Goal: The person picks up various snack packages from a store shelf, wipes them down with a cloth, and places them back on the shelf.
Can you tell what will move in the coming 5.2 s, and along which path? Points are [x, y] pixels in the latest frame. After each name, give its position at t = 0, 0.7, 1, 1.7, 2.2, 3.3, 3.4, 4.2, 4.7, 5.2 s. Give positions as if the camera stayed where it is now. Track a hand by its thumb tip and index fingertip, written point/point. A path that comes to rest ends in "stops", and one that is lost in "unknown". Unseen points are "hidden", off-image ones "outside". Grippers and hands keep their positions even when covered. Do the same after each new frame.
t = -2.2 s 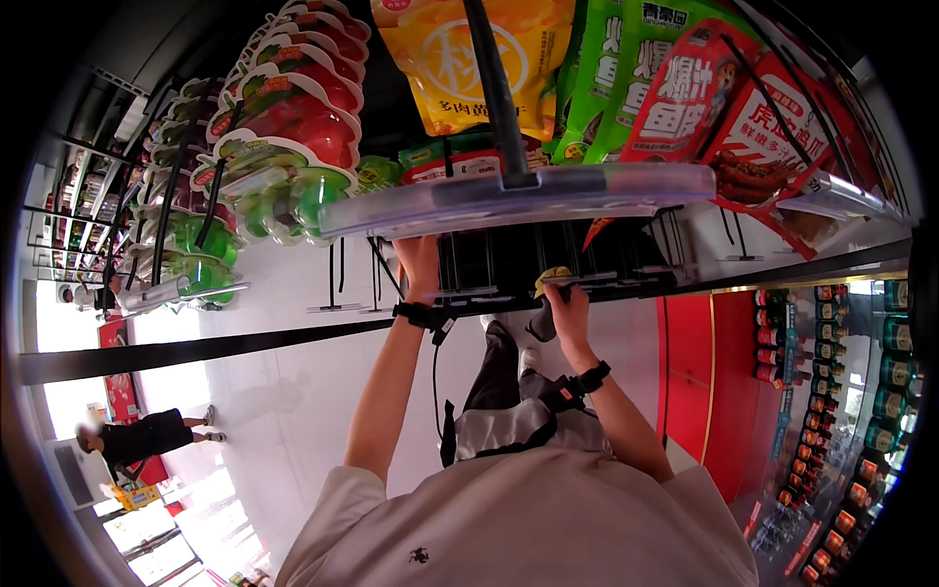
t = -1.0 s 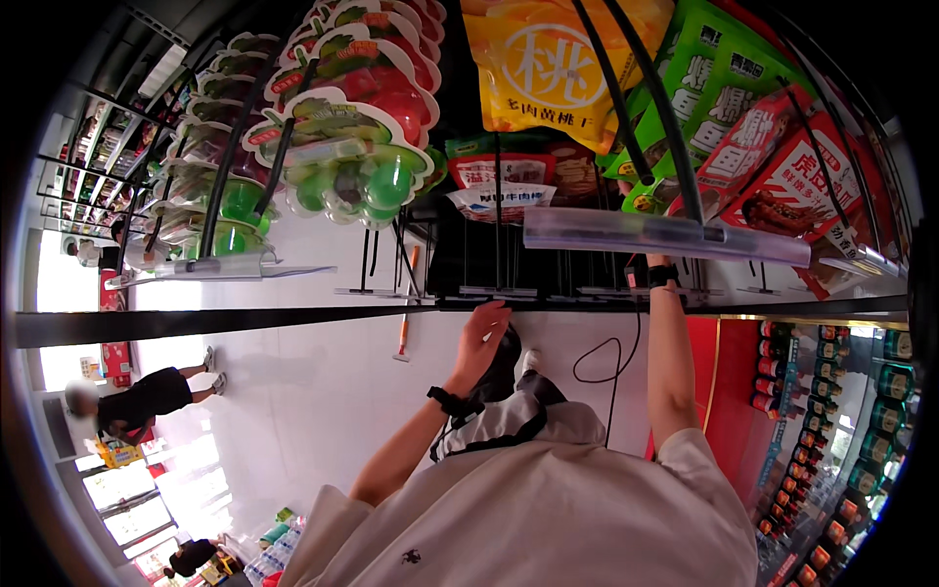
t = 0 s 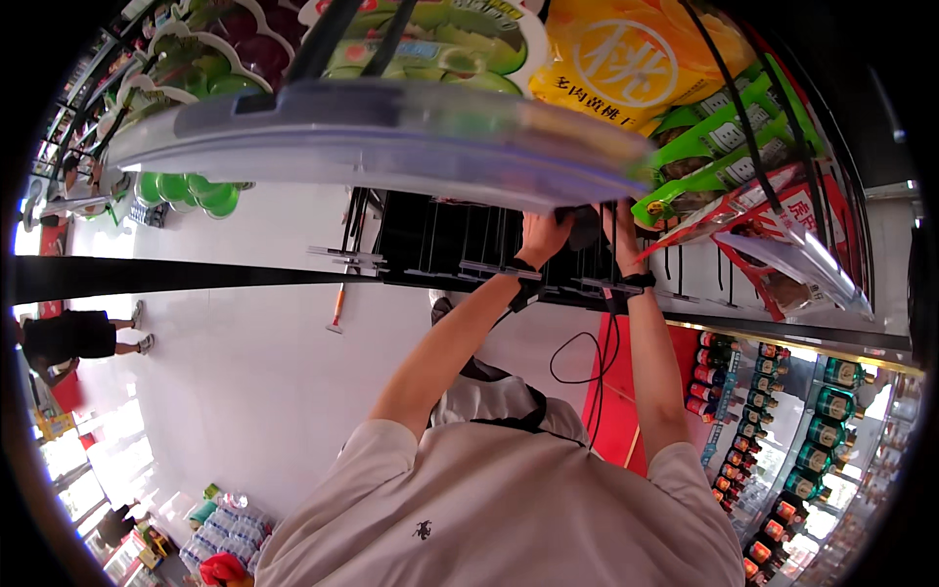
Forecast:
gray and yellow cloth: [584, 227] [585, 228] [587, 247] [610, 275] [607, 341] [491, 434] [485, 439] [443, 442] [495, 392] [460, 388]
dark red snack bag: hidden [569, 170] [555, 152] [547, 251] [548, 295] [513, 367] [507, 373] [481, 384] [458, 407] [476, 390]
left hand: [574, 213]/[539, 170] [571, 205]/[544, 184] [556, 199]/[542, 190] [556, 270]/[549, 256] [551, 318]/[544, 299] [466, 391]/[482, 378] [462, 399]/[480, 387] [443, 424]/[459, 409] [428, 439]/[453, 426] [451, 439]/[465, 430]
right hand: [608, 190]/[608, 185] [607, 196]/[609, 189] [587, 206]/[583, 204] [609, 240]/[606, 234] [606, 296]/[596, 294] [507, 437]/[502, 419] [497, 442]/[495, 424] [462, 454]/[448, 431] [492, 391]/[498, 355] [468, 417]/[469, 373]

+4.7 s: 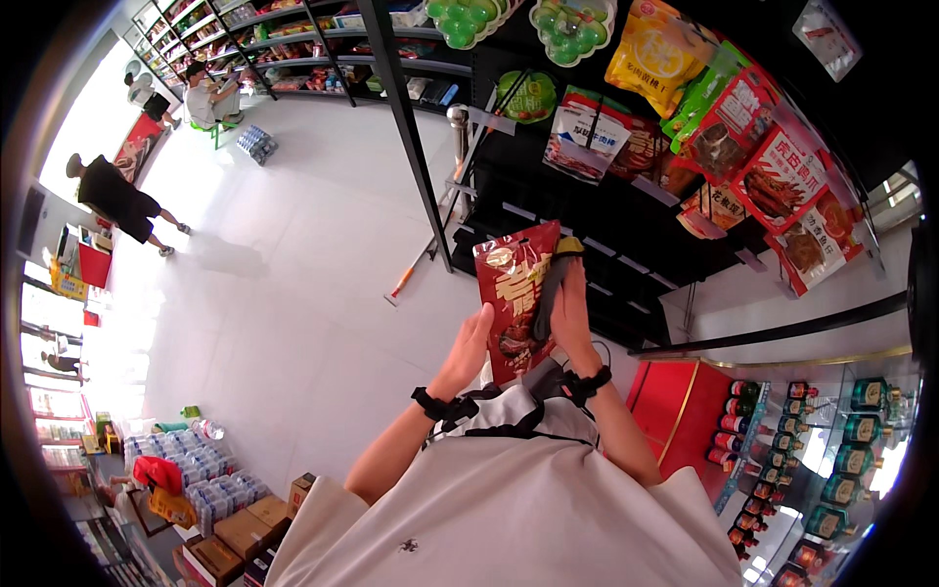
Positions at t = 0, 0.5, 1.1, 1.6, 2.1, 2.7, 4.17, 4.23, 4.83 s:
gray and yellow cloth: [555, 286] [528, 265] [516, 263] [567, 285] [554, 340] [558, 325] [555, 297] [564, 301] [611, 328]
dark red snack bag: [516, 298] [537, 279] [520, 237] [504, 267] [514, 265] [509, 280] [507, 258] [519, 265] [579, 273]
left hand: [486, 298]/[506, 314] [509, 301]/[517, 316] [500, 278]/[519, 264] [458, 279]/[492, 271] [493, 276]/[458, 248] [477, 271]/[511, 267] [496, 262]/[539, 255] [489, 265]/[531, 255] [553, 270]/[563, 264]
right hand: [553, 281]/[565, 250] [527, 293]/[538, 259] [515, 297]/[536, 252] [552, 272]/[547, 260] [551, 307]/[557, 299] [567, 308]/[568, 293] [556, 308]/[558, 284] [564, 308]/[563, 291] [627, 304]/[633, 305]

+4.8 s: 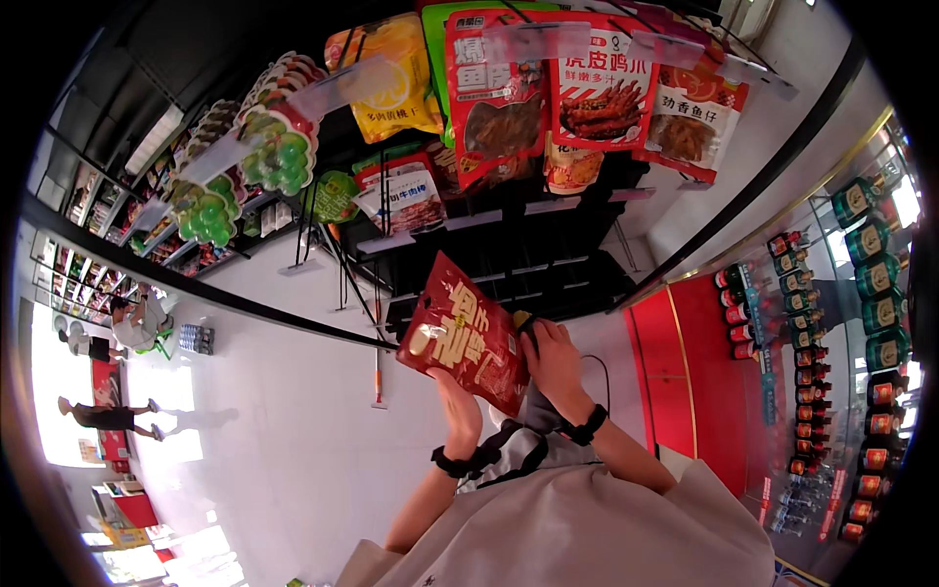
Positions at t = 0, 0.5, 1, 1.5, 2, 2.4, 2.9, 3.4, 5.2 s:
gray and yellow cloth: [528, 360] [522, 320] [541, 272] [534, 260] [527, 255] [510, 209] [531, 210] [548, 212] [580, 249]
dark red snack bag: [465, 335] [489, 277] [490, 246] [486, 236] [488, 234] [480, 205] [482, 193] stops
left hand: [428, 362]/[446, 337] [514, 331]/[483, 294] [448, 248]/[420, 235] [436, 242]/[436, 243] [431, 232]/[432, 229] [461, 234]/[419, 220] [478, 224]/[468, 200] [495, 244]/[477, 208] [534, 225]/[523, 211]
right hand: [529, 330]/[538, 323] [501, 304]/[500, 296] [509, 244]/[501, 247] [501, 231]/[498, 232] [498, 225]/[497, 226] [492, 197]/[496, 198] [513, 185]/[520, 182] [538, 167]/[532, 178] [568, 210]/[568, 213]

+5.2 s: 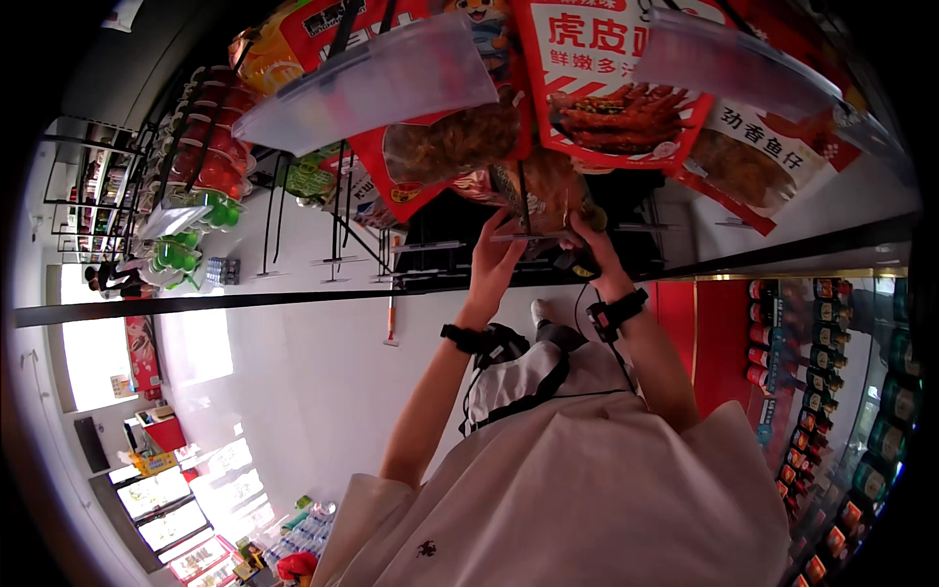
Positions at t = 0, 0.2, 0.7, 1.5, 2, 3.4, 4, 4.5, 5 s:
gray and yellow cloth: [581, 257] [596, 276] [612, 333] [472, 400] [481, 388] [457, 469] [448, 480] [447, 450] [486, 458]
clear packet of orange snacks: [543, 198] [544, 215] [548, 270] [474, 383] [428, 417] [418, 432] [420, 434] [445, 452] [430, 454]
left hand: [522, 230]/[514, 206] [546, 226]/[542, 205] [553, 292]/[552, 275] [478, 410]/[499, 387] [412, 436]/[420, 395] [416, 453]/[426, 407] [412, 456]/[426, 411] [422, 459]/[453, 426] [394, 462]/[409, 415]
right hand: [574, 207]/[576, 208] [586, 241]/[588, 239] [595, 303]/[597, 301] [471, 406]/[461, 358] [482, 408]/[472, 372] [457, 478]/[457, 462] [461, 504]/[438, 462] [456, 465]/[438, 435] [494, 468]/[476, 451]

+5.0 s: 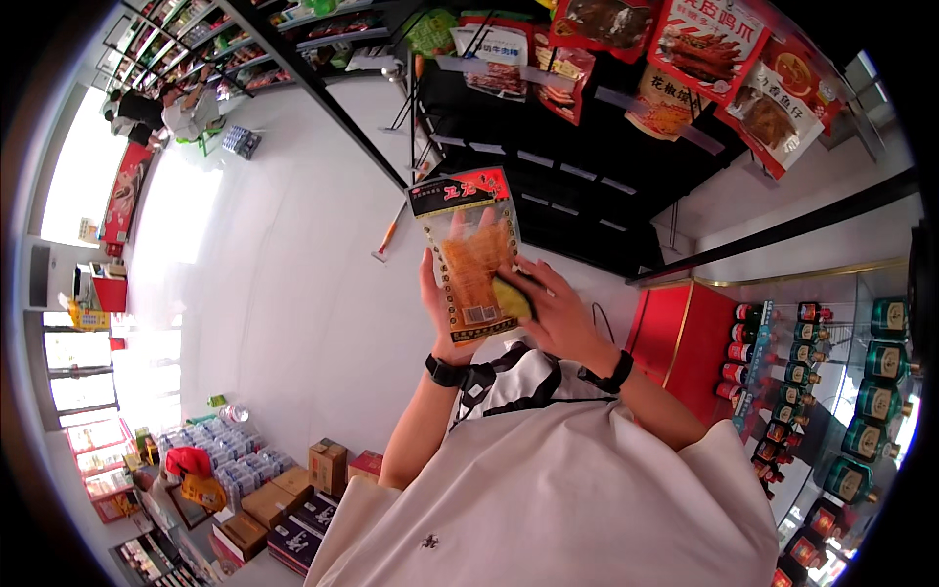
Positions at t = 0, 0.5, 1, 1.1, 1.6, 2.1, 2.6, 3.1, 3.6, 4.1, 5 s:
gray and yellow cloth: [514, 298] [586, 232] [628, 199] [628, 174] [626, 155] [632, 115] [633, 137] [634, 156] [625, 193] [619, 264] [594, 232]
clear packet of orange snacks: [469, 254] [564, 237] [595, 190] [598, 166] [592, 143] [601, 106] hidden hidden hidden hidden hidden
green plum snack pouch: [433, 32] [433, 32] [433, 32] [433, 32] [433, 32] [433, 32] [433, 32] [433, 32] [433, 33] [432, 34] [383, 79]
left hand: [429, 244]/[468, 203] [554, 225]/[568, 209] [571, 175]/[558, 167] [579, 156]/[575, 157] [569, 129]/[573, 130] [569, 120]/[556, 109] [489, 193]/[483, 191] [452, 160]/[447, 158] [436, 84]/[416, 80] [445, 61]/[433, 59] [398, 94]/[400, 85]
right hand: [518, 313]/[507, 285] [587, 222]/[592, 222] [621, 183]/[616, 190] [621, 164]/[616, 170] [615, 143]/[609, 141] [622, 97]/[624, 97] [605, 115]/[609, 110] [625, 139]/[632, 145] [631, 181]/[642, 188] [629, 231]/[630, 239] [600, 205]/[602, 210]

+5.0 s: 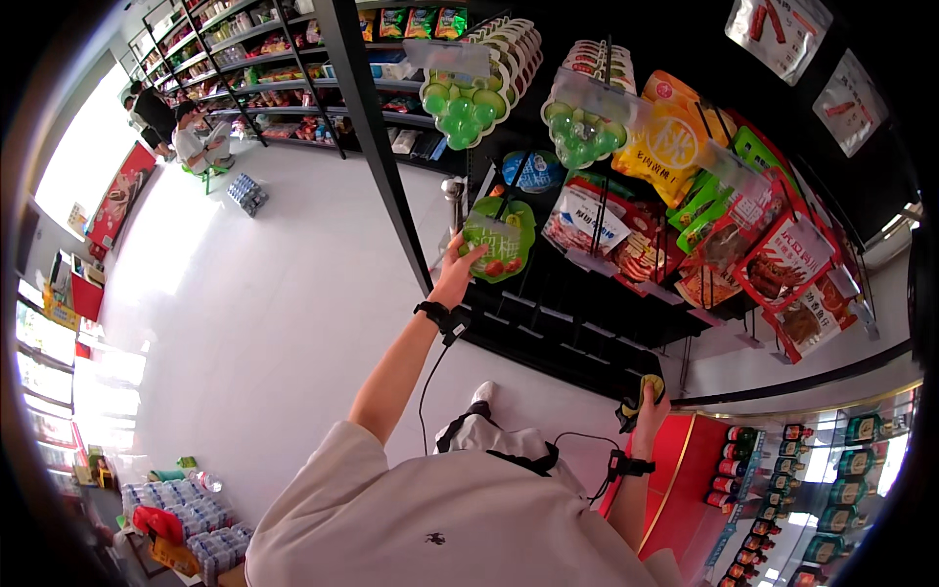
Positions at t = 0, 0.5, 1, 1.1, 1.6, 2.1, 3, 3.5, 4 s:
gray and yellow cloth: [643, 399] [579, 410] [510, 413] [495, 392] [410, 394] [374, 380] [366, 400] [357, 407] [389, 466]
green plum snack pouch: [497, 239] [489, 380] [476, 427] [457, 429] [315, 408] [263, 429] [228, 444] [230, 434] [272, 427]
left hand: [486, 240]/[484, 225] [459, 358]/[460, 342] [446, 394]/[468, 385] [442, 394]/[466, 389] [356, 361]/[391, 355] [322, 367]/[358, 363] [301, 373]/[336, 371] [297, 366]/[330, 361] [310, 365]/[337, 357]
right hand: [652, 377]/[649, 378] [591, 394]/[587, 390] [461, 421]/[469, 385] [464, 396]/[474, 357] [370, 415]/[368, 380] [351, 402]/[352, 374] [342, 406]/[347, 372] [331, 429]/[323, 398] [405, 391]/[393, 390]

